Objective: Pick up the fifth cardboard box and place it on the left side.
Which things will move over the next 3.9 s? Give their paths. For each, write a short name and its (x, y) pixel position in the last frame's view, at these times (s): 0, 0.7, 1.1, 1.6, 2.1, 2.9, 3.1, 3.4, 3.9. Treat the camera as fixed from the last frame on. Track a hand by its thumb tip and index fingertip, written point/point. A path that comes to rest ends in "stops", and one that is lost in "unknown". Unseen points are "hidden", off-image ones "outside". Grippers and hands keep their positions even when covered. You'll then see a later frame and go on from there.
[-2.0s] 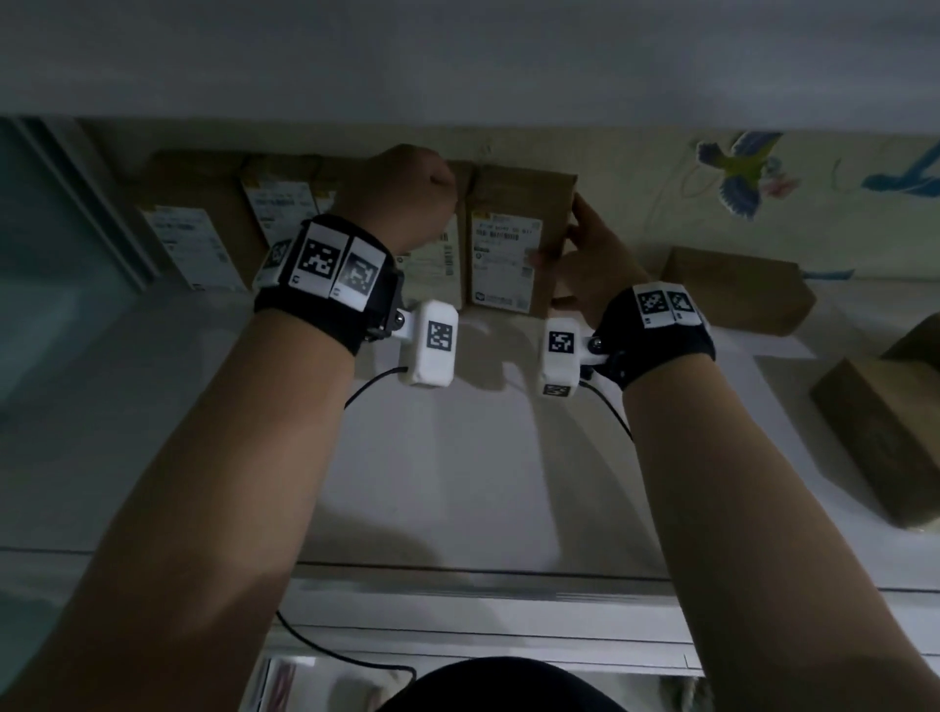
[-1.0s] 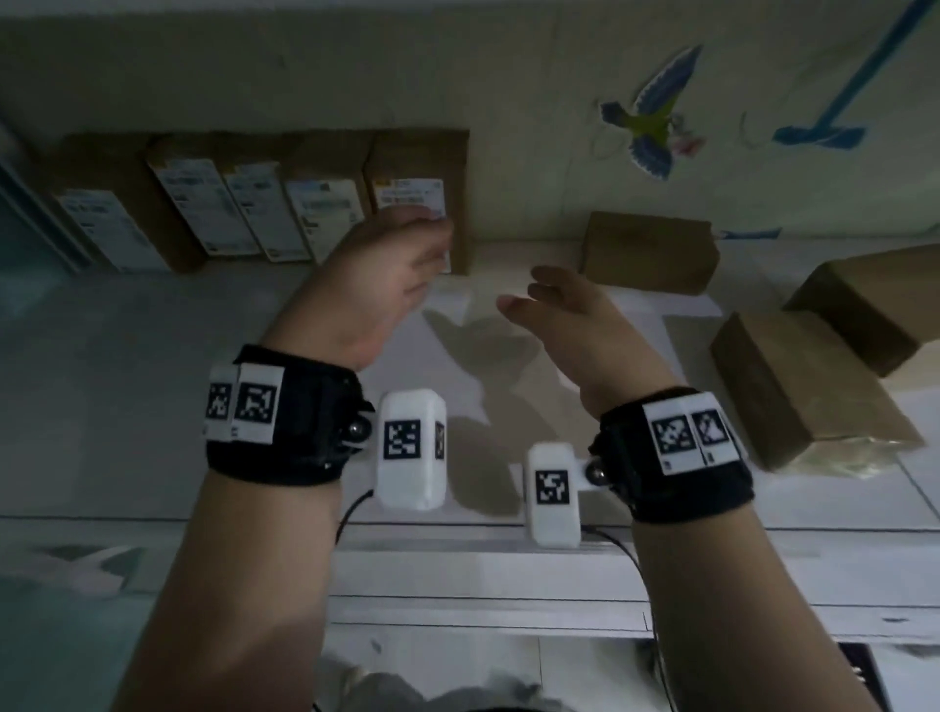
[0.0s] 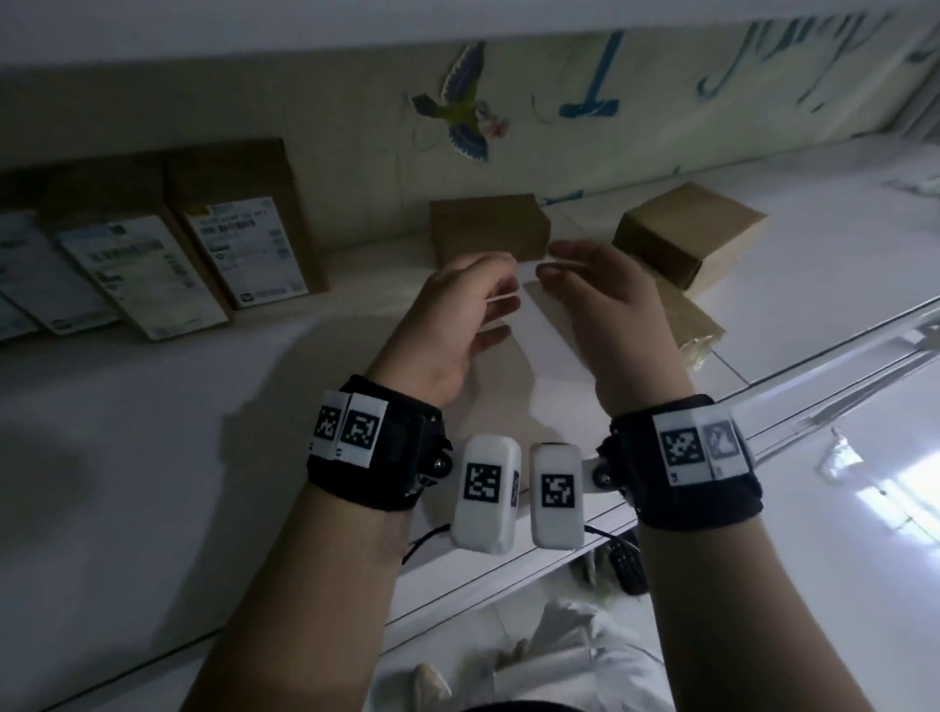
slim taped cardboard box with label: (687, 323) (635, 312) (585, 306) (467, 281) (337, 291) (291, 259) (302, 263) (374, 305) (365, 241)
left hand: (509, 258)/(522, 262) (523, 279)/(530, 282) (525, 299)/(526, 301) (433, 288)/(451, 283) (378, 293)/(371, 286) (273, 276)/(226, 239) (279, 255)/(249, 222) (329, 339)/(329, 301) (328, 326)/(340, 308)
right hand: (552, 273)/(550, 252) (574, 266)/(588, 256) (592, 272)/(607, 261) (537, 283)/(507, 244) (403, 339)/(385, 270) (339, 304)/(369, 250) (332, 330)/(385, 230) (417, 287)/(466, 213) (366, 246)/(371, 196)

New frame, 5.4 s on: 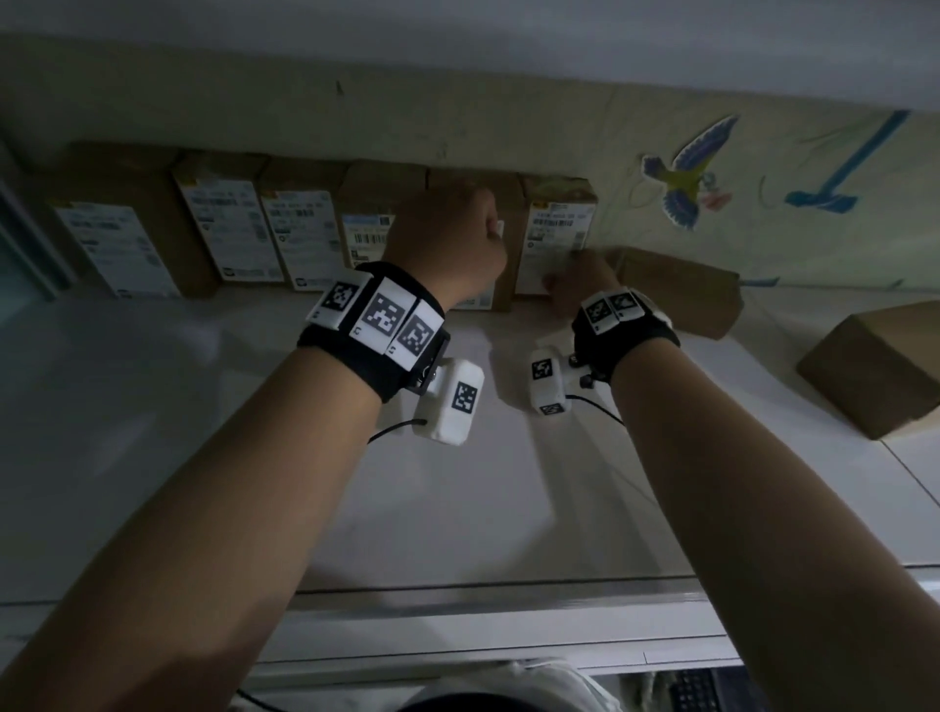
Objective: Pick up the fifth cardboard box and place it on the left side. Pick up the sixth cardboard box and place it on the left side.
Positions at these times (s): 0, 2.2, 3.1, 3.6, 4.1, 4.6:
small slim cardboard box with label: (679, 291) (680, 293) (550, 329) (472, 356) (520, 356) (652, 303)
left hand: (480, 229)/(482, 242) (653, 285)/(652, 287) (509, 226)/(526, 218) (415, 255)/(407, 310) (482, 246)/(496, 261) (562, 232)/(594, 236)
right hand: (551, 278)/(566, 267) (738, 311)/(731, 302) (581, 362)/(580, 353) (530, 289)/(498, 347) (564, 354)/(534, 367) (670, 318)/(655, 315)

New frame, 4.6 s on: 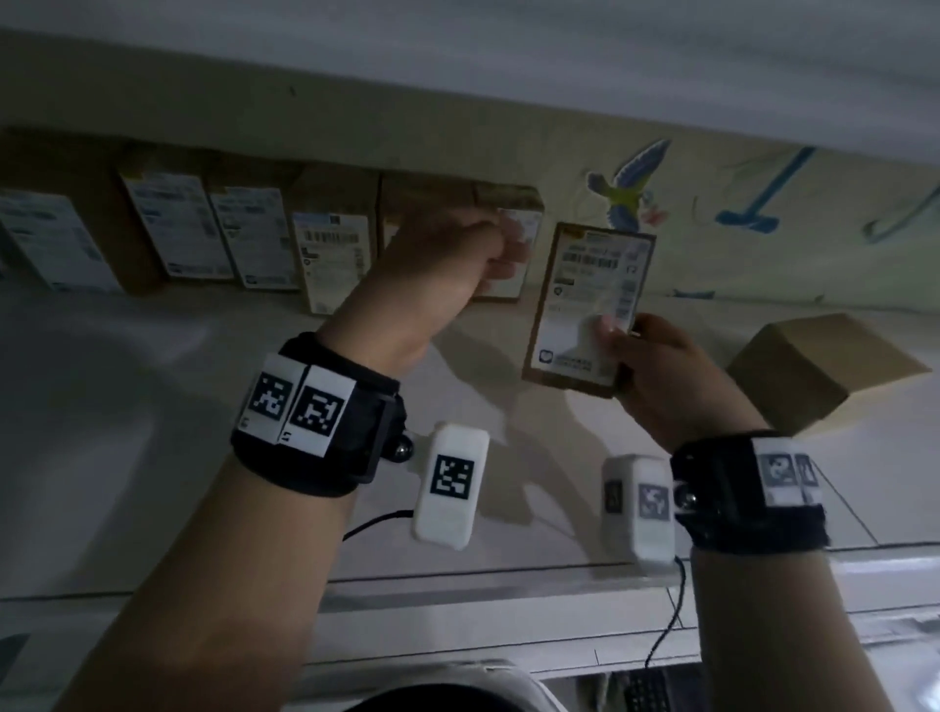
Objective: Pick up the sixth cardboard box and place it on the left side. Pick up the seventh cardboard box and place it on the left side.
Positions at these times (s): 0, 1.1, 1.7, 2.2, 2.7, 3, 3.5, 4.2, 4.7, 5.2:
small slim cardboard box with label: (589, 308) (564, 251) (567, 245) (579, 241) stops
large cardboard box with label: (825, 371) (825, 371) (825, 371) (825, 371) (825, 371) (825, 371) (825, 371) outside (886, 337) (823, 316)
left hand: (495, 236)/(525, 241) (510, 213)/(494, 224) (507, 248)/(498, 180) (597, 228)/(582, 186) (608, 309)/(601, 277) (645, 341)/(630, 301) (751, 349)/(739, 331) (813, 365)/(777, 349) (723, 290)/(746, 301) (722, 258)/(712, 229)
right hand: (601, 321)/(589, 319) (564, 279)/(568, 277) (533, 278)/(575, 278) (601, 277)/(602, 255) (643, 314)/(642, 294) (677, 330)/(672, 307) (840, 334)/(835, 309) (893, 344)/(880, 321) (768, 354)/(764, 308) (678, 366)/(699, 321)

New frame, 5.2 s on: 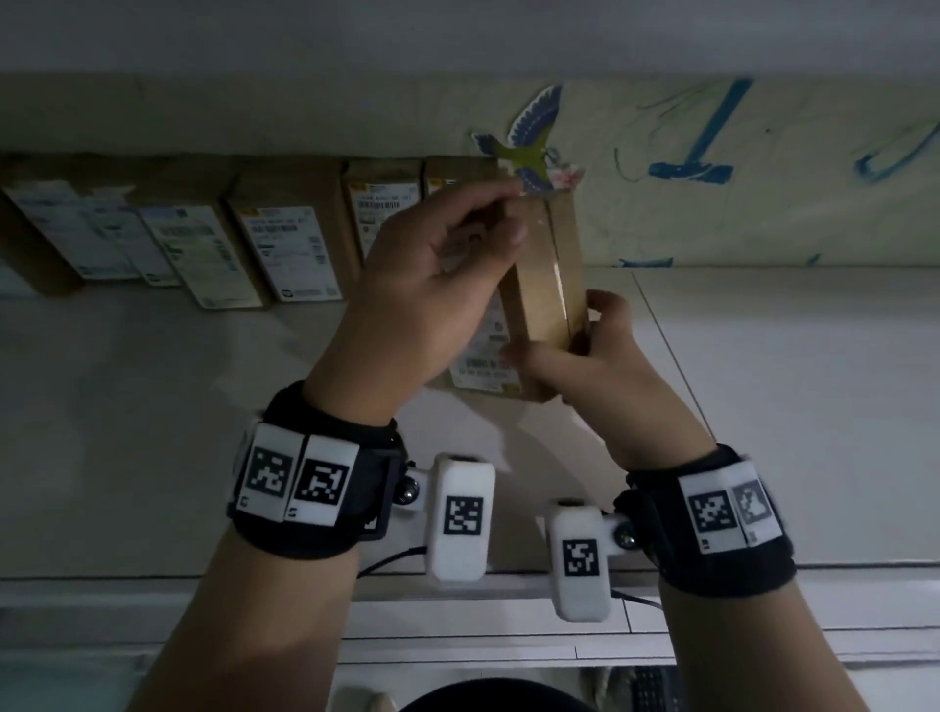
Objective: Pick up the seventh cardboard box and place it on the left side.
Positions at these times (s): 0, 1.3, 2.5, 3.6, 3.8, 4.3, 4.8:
large cardboard box with label: (521, 294) (540, 293) (490, 343) (563, 290) (559, 265) (552, 242) (550, 229)
left hand: (506, 224)/(511, 189) (412, 249)/(443, 300) (428, 306)/(436, 282) (482, 208)/(474, 168) (485, 220)/(466, 174) (455, 230)/(452, 181) (446, 232)/(450, 185)
right hand: (509, 353)/(565, 299) (625, 304)/(582, 303) (550, 336)/(585, 286) (546, 283)/(596, 253) (536, 250)/(591, 223) (550, 231)/(580, 199) (538, 262)/(564, 245)

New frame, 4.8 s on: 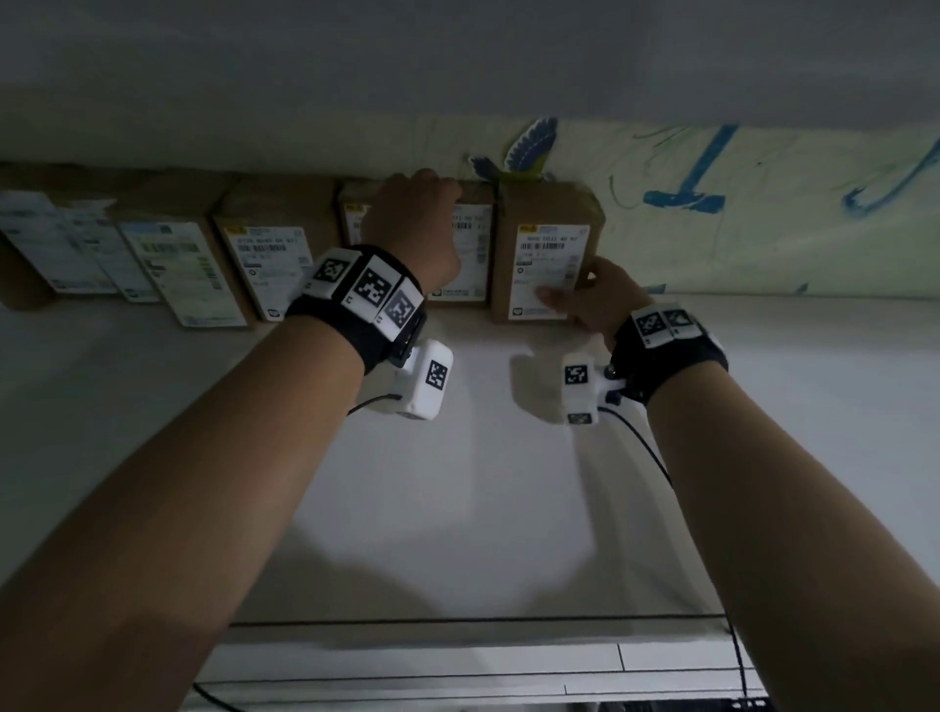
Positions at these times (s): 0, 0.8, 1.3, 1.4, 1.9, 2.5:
left hand: (440, 254)/(444, 206) (445, 232)/(446, 189) (386, 208)/(412, 175) (359, 209)/(350, 179) (328, 237)/(312, 224) (323, 242)/(313, 232)
right hand: (532, 286)/(558, 269) (531, 285)/(566, 285) (512, 306)/(572, 285) (514, 304)/(572, 286) (523, 309)/(572, 288) (520, 327)/(552, 324)

